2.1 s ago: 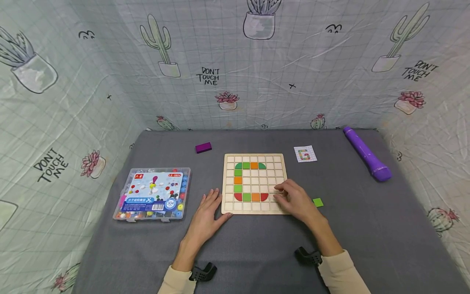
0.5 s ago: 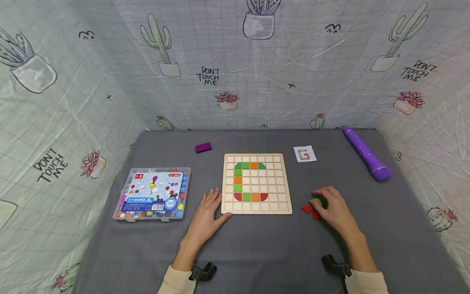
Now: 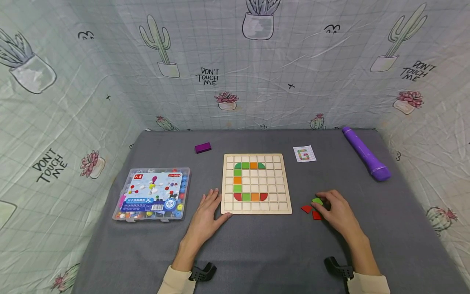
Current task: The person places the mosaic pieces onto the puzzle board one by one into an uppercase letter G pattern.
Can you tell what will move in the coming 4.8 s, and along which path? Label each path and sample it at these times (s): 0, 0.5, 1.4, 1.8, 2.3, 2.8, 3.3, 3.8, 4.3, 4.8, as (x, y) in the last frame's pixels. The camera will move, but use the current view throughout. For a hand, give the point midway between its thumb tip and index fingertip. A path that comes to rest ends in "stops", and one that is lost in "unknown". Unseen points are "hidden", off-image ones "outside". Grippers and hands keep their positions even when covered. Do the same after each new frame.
green square mosaic piece: (317, 202) (316, 199) (313, 194) (307, 190) (296, 187) (283, 186) (275, 187) (268, 188) (264, 189) (264, 189)
right hand: (315, 201) (313, 199) (312, 195) (307, 190) (296, 187) (283, 187) (274, 187) (266, 188) (263, 188) (262, 188)

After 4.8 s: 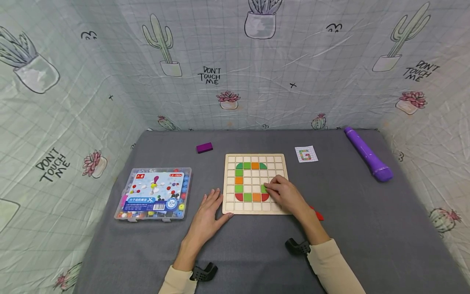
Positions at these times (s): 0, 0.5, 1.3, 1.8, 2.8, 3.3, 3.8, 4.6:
red quarter-circle mosaic piece: (319, 216) (319, 216) hidden hidden hidden hidden (320, 213) (321, 206)
right hand: (264, 188) (266, 188) (276, 188) (286, 189) (304, 197) (310, 207) (313, 212) (315, 209)

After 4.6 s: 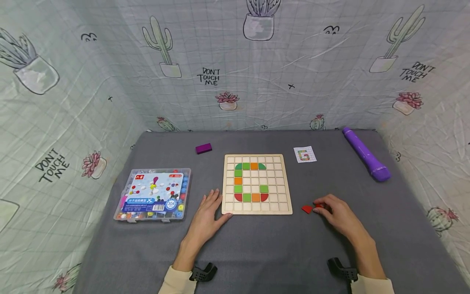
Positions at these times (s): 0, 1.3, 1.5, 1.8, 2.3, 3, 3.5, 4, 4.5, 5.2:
red quarter-circle mosaic piece: (319, 206) (293, 188) (287, 186) (281, 184) (271, 180) (264, 179) stops
right hand: (314, 209) (292, 191) (286, 189) (280, 186) (269, 182) (262, 181) (262, 182) (264, 181) (271, 183) (285, 189)

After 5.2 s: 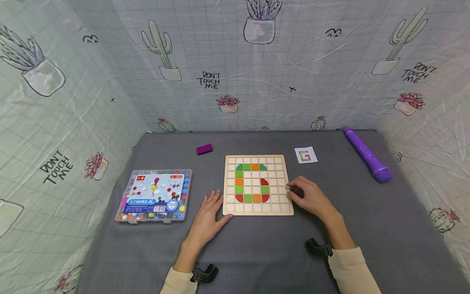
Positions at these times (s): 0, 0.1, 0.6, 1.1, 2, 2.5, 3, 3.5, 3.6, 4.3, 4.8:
red triangular mosaic piece: (307, 210) (307, 210) (307, 210) (307, 210) (310, 208) (309, 203) (303, 197) (292, 190) (289, 188) (274, 182) (264, 181)
right hand: (286, 191) (288, 192) (296, 199) (303, 207) (309, 210) (308, 206) (303, 198) (292, 190) (290, 190) (274, 184) (262, 181)

